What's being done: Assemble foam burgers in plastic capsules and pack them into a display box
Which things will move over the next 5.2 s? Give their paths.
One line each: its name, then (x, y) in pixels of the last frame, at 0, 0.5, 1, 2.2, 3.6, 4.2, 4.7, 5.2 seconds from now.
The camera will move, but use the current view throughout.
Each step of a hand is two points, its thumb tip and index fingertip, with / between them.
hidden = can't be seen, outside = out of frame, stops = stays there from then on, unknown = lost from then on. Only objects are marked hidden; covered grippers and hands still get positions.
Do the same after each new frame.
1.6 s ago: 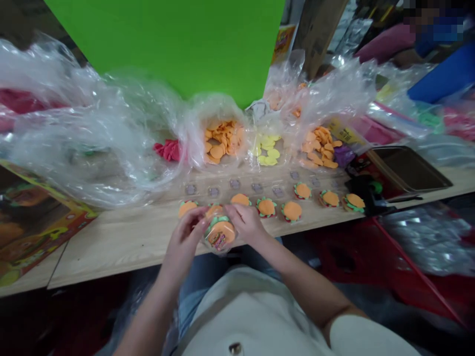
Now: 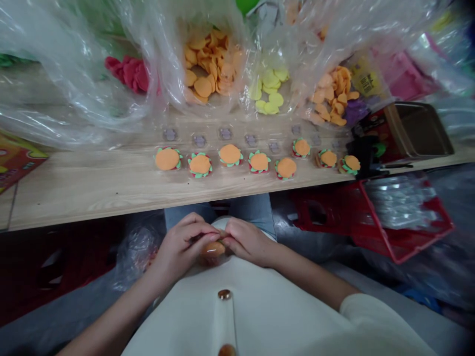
foam burger in clear capsule: (214, 249) (216, 239) (235, 187) (286, 169) (261, 139) (228, 141) (53, 165) outside
left hand: (216, 236)/(221, 235) (205, 229)/(206, 222) (206, 184)/(217, 179) (286, 167)/(277, 156) (258, 142)/(253, 132) (221, 141)/(214, 127) (31, 168)/(17, 156) outside
right hand: (223, 242)/(229, 246) (230, 228)/(233, 235) (255, 191)/(251, 200) (403, 164)/(395, 166) (270, 165)/(283, 139) (245, 172)/(239, 175) (187, 215)/(180, 206) (196, 213)/(190, 212)

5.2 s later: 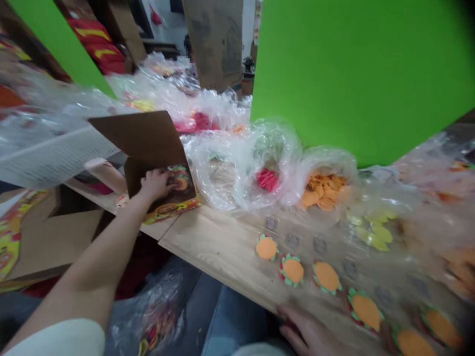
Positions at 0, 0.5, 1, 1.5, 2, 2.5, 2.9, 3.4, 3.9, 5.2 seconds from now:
foam burger in clear capsule: (267, 248) (267, 248) (258, 249) (259, 275) outside outside (300, 316) (309, 322) (319, 316) (432, 327)
left hand: (169, 172)/(169, 175) (260, 249)/(255, 254) (245, 243)/(244, 252) (253, 264)/(250, 268) (275, 343)/(272, 336) outside/(302, 338) (313, 328)/(294, 290) (298, 310)/(293, 292) (314, 312)/(310, 291) (427, 338)/(400, 293)
right hand: (284, 332)/(273, 321) (282, 210)/(280, 210) (265, 288)/(255, 263) (253, 239)/(261, 251) (266, 301)/(273, 321) (305, 320)/(299, 341) (333, 298)/(316, 305) (335, 299)/(327, 318) (337, 287)/(332, 309) outside

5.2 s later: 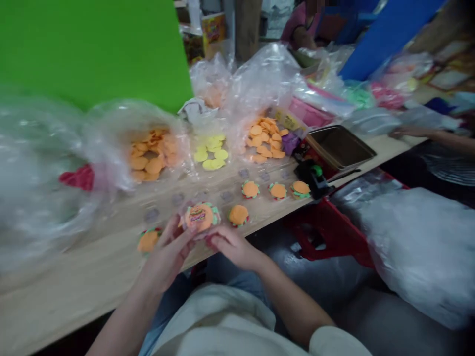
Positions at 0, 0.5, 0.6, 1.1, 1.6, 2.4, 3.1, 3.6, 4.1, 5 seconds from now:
foam burger in clear capsule: (200, 218) (202, 212) (202, 211) (204, 205) (158, 230) (128, 241) outside outside stops
foam burger in clear capsule: (148, 241) (148, 241) (148, 241) (148, 241) (148, 241) (148, 241) (148, 241) (148, 241) (148, 241) (143, 263)
right hand: (223, 235)/(219, 239) (327, 180)/(328, 181) (331, 181)/(329, 183) (287, 211)/(281, 211) (181, 252)/(188, 217) (146, 259)/(143, 259) (131, 332)/(114, 336) (115, 345)/(110, 339) (151, 244)/(153, 240) (127, 238)/(124, 233)

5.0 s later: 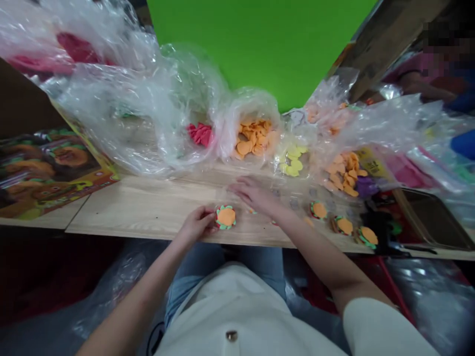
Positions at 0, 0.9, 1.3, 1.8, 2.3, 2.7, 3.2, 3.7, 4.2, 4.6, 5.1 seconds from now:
foam burger in clear capsule: (226, 217) (219, 234) (220, 253) (228, 227) (229, 222) (230, 235) (234, 285) (234, 285) (246, 281) (232, 232) (238, 224)
left hand: (218, 214)/(214, 214) (210, 227)/(211, 222) (213, 249)/(218, 234) (228, 237)/(221, 216) (214, 222)/(214, 214) (216, 231)/(215, 228) (230, 268)/(226, 266) (232, 270)/(226, 271) (240, 262)/(238, 266) (237, 238)/(233, 224) (244, 234)/(226, 220)
right hand: (237, 194)/(231, 188) (210, 208)/(219, 219) (212, 219)/(220, 234) (239, 203)/(241, 221) (242, 195)/(244, 213) (248, 212)/(248, 229) (230, 244)/(233, 255) (228, 251)/(231, 253) (239, 247)/(237, 257) (257, 215)/(250, 229) (263, 209)/(256, 222)

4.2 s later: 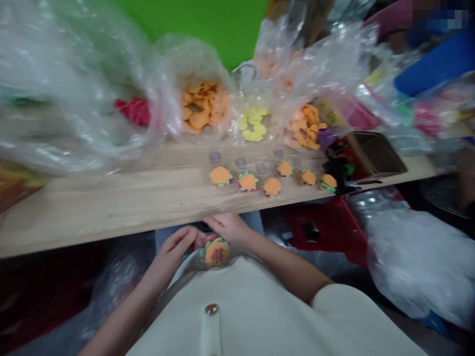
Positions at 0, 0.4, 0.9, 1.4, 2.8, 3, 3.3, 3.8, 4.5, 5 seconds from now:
foam burger in clear capsule: (216, 251) (189, 211) (192, 200) (195, 186) hidden (224, 163) (219, 168) (199, 173) (116, 191) (37, 156)
left hand: (200, 236)/(203, 240) (190, 214)/(189, 202) (194, 208)/(174, 199) (183, 184)/(200, 182) unknown
right hand: (205, 222)/(207, 232) (214, 187)/(212, 203) (214, 178)/(212, 194) (209, 189)/(209, 203) (360, 190)/(353, 194) (318, 193)/(313, 194) (235, 190)/(242, 164) (217, 194)/(226, 175) (162, 210)/(163, 212) (29, 158)/(35, 147)

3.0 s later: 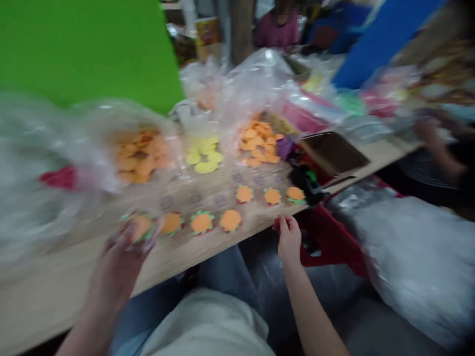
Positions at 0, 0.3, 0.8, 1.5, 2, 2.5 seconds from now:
foam burger in clear capsule: (140, 227) (124, 241) (99, 255) outside outside outside
left hand: (131, 237)/(132, 232) (113, 250)/(117, 235) (67, 275)/(79, 253) outside outside unknown
right hand: (278, 216)/(276, 218) (147, 263)/(160, 223) (127, 274)/(148, 238) (48, 324)/(57, 321) outside outside

